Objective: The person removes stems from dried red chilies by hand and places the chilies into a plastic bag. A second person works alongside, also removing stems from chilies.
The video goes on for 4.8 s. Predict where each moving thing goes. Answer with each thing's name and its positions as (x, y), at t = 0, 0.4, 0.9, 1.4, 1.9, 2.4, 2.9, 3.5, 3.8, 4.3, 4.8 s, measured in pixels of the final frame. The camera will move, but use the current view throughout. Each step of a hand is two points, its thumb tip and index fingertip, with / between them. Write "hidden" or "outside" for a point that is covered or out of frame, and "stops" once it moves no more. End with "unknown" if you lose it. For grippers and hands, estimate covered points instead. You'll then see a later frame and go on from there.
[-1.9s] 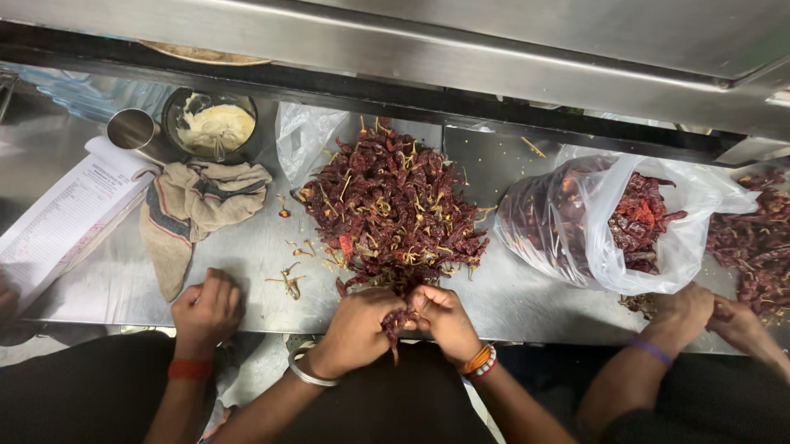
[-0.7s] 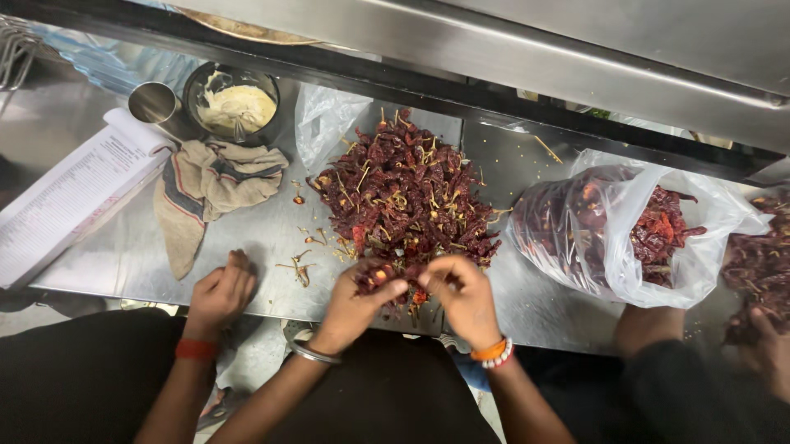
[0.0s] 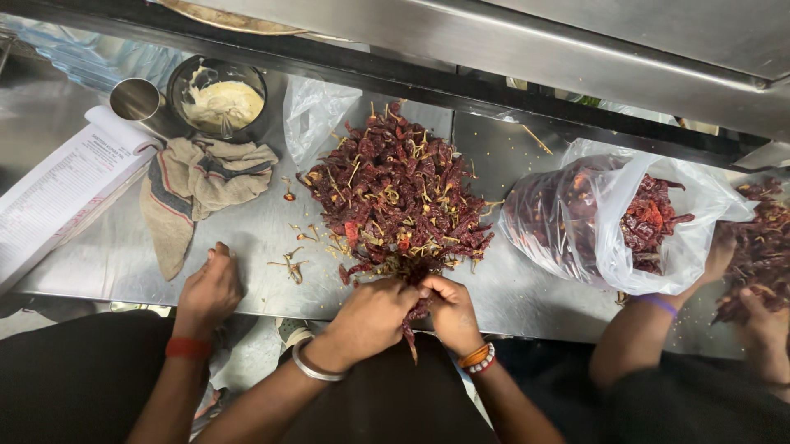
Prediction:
bunch of dried red chilies: (413, 312) (411, 329) (360, 263) (387, 269) (401, 297) (406, 311) (346, 269) (360, 270) (380, 277) (398, 306) (385, 298)
left hand: (405, 321)/(414, 297) (414, 320)/(416, 307) (385, 273)/(377, 263) (412, 275)/(404, 276) (422, 303)/(409, 292) (412, 306)/(415, 287) (365, 271)/(364, 255) (388, 279)/(382, 271) (407, 278)/(397, 268) (406, 311)/(403, 293) (397, 299)/(394, 277)
right hand: (427, 302)/(420, 297) (437, 276)/(428, 277) (420, 257)/(424, 245) (454, 260)/(471, 236) (422, 289)/(421, 285) (434, 274)/(432, 279) (433, 282)/(420, 272) (424, 285)/(412, 272) (440, 271)/(442, 264) (417, 299)/(414, 296) (451, 258)/(447, 257)

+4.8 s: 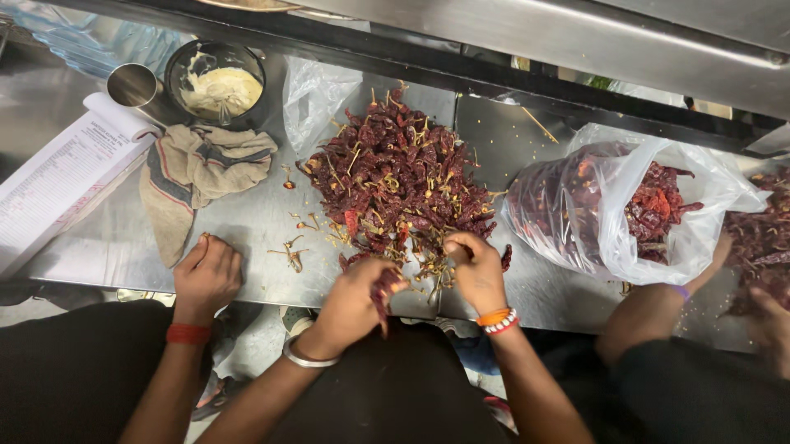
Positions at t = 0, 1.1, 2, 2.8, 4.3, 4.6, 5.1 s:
bunch of dried red chilies: (383, 289) (404, 313) (366, 267) (395, 319) (366, 273) (377, 283) (345, 271)
left hand: (395, 289)/(392, 267) (405, 310)/(416, 291) (397, 275)/(393, 265) (398, 317)/(407, 301) (390, 278)/(388, 271) (400, 290)/(392, 277) (372, 280)/(362, 267)
right hand: (450, 247)/(446, 246) (421, 283)/(418, 287) (408, 262)/(402, 259) (411, 289)/(407, 285) (410, 287)/(400, 280) (413, 285)/(404, 286) (483, 256)/(501, 247)

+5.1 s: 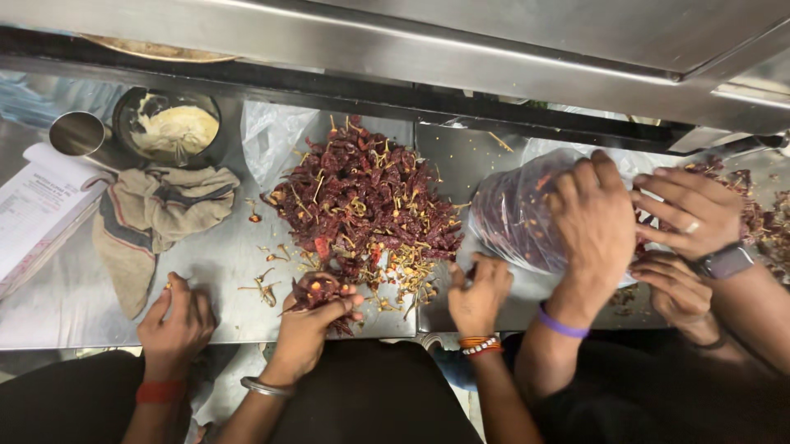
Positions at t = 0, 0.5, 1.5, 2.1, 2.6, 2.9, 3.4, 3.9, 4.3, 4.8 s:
bunch of dried red chilies: (320, 294) (387, 287) (327, 292) (378, 286) (361, 293) (369, 292) (347, 283) (363, 288) (364, 294) (356, 296)
left hand: (347, 300)/(337, 288) (410, 288)/(414, 284) (357, 298)/(349, 285) (400, 294)/(399, 283) (384, 287)/(382, 287) (393, 300)/(384, 293) (376, 293)/(374, 282) (383, 290)/(383, 284) (391, 303)/(385, 288) (384, 303)/(372, 288)
right hand: (455, 267)/(472, 257) (420, 298)/(412, 287) (433, 270)/(432, 253) (418, 286)/(417, 282) (405, 307)/(393, 296) (393, 305)/(392, 313) (414, 264)/(415, 252) (408, 295)/(407, 289) (397, 311)/(392, 314) (399, 305)/(400, 304)

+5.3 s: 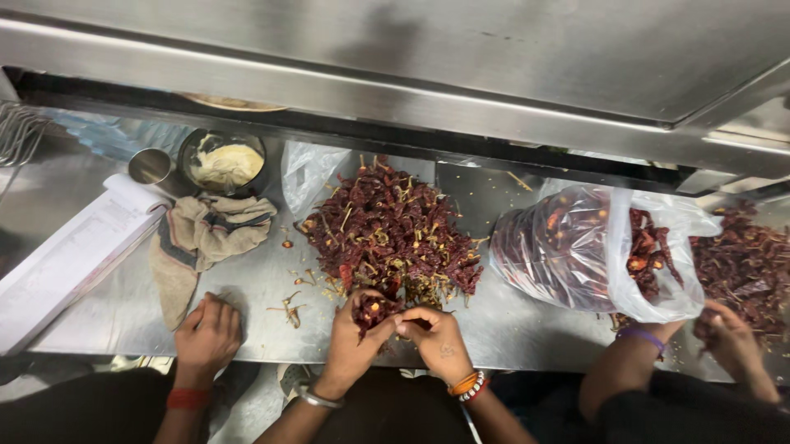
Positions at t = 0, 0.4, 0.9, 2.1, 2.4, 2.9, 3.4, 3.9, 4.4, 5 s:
left hand: (395, 319)/(384, 304) (391, 323)/(382, 308) (383, 320)/(385, 307) (411, 315)/(408, 300) (405, 318)/(401, 311) (397, 327)/(392, 311) (396, 308)/(389, 297) (394, 316)/(390, 306) (392, 315)/(389, 309) (386, 312)/(382, 306)
right hand: (399, 325)/(397, 321) (398, 331)/(395, 327) (437, 295)/(435, 284) (418, 326)/(414, 322) (423, 328)/(421, 325) (462, 266)/(460, 248) (413, 325)/(395, 305) (409, 331)/(406, 334) (444, 278)/(452, 271) (449, 290)/(446, 280)

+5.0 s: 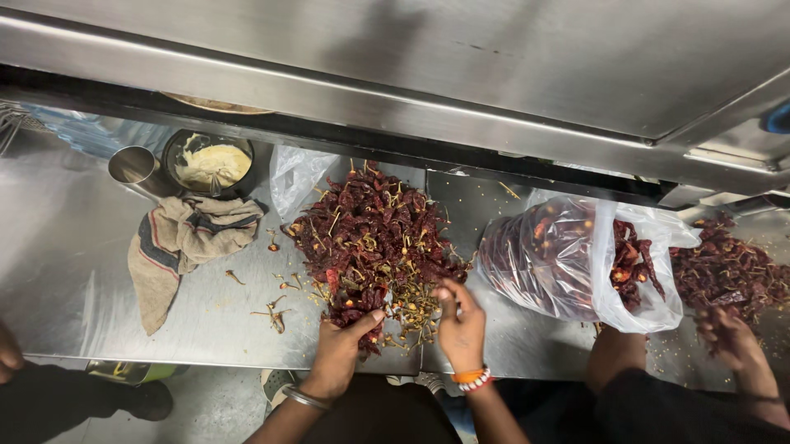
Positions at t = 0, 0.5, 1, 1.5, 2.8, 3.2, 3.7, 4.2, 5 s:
bunch of dried red chilies: (355, 308) (361, 305) (364, 306) (356, 311) (370, 314) (376, 327) (388, 325) (393, 298) (704, 309)
left hand: (379, 316)/(375, 310) (383, 315)/(377, 305) (388, 317)/(387, 310) (375, 315)/(376, 313) (389, 329)/(391, 323) (397, 344)/(391, 329) (399, 343)/(398, 325) (413, 317)/(413, 315) (692, 300)/(739, 295)
right hand: (441, 294)/(438, 284) (393, 322)/(387, 321) (396, 326)/(389, 328) (421, 308)/(425, 302) (402, 322)/(399, 313) (402, 329)/(400, 334) (409, 323)/(406, 324) (427, 307)/(421, 307) (470, 334)/(471, 320)

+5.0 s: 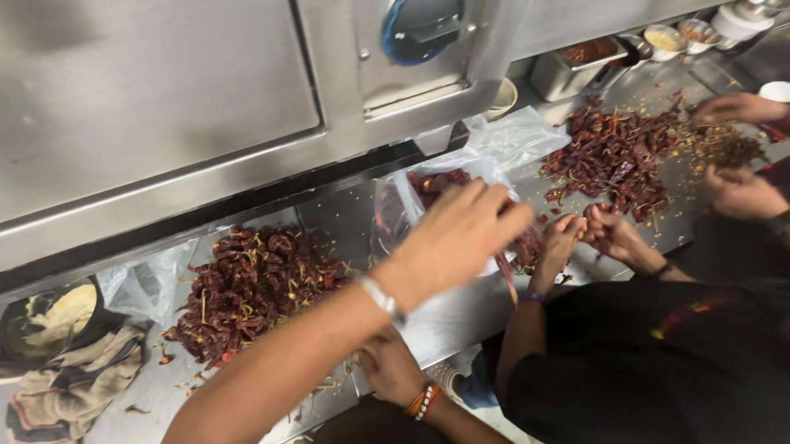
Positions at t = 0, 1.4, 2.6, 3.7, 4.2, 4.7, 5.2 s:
small handful of dried red chilies: hidden (207, 399) (280, 393) (265, 383) (243, 393) (248, 390) (210, 412)
left hand: (486, 242)/(514, 220) (204, 402)/(215, 392) (283, 394)/(284, 400) (271, 378)/(276, 371) (253, 380)/(254, 366) (255, 375)/(257, 363) (195, 394)/(209, 393)
right hand: (361, 359)/(355, 346) (256, 334)/(250, 325) (300, 366)/(296, 371) (287, 372)/(276, 358) (279, 327)/(288, 321) (276, 393)/(280, 382) (285, 399)/(294, 389)

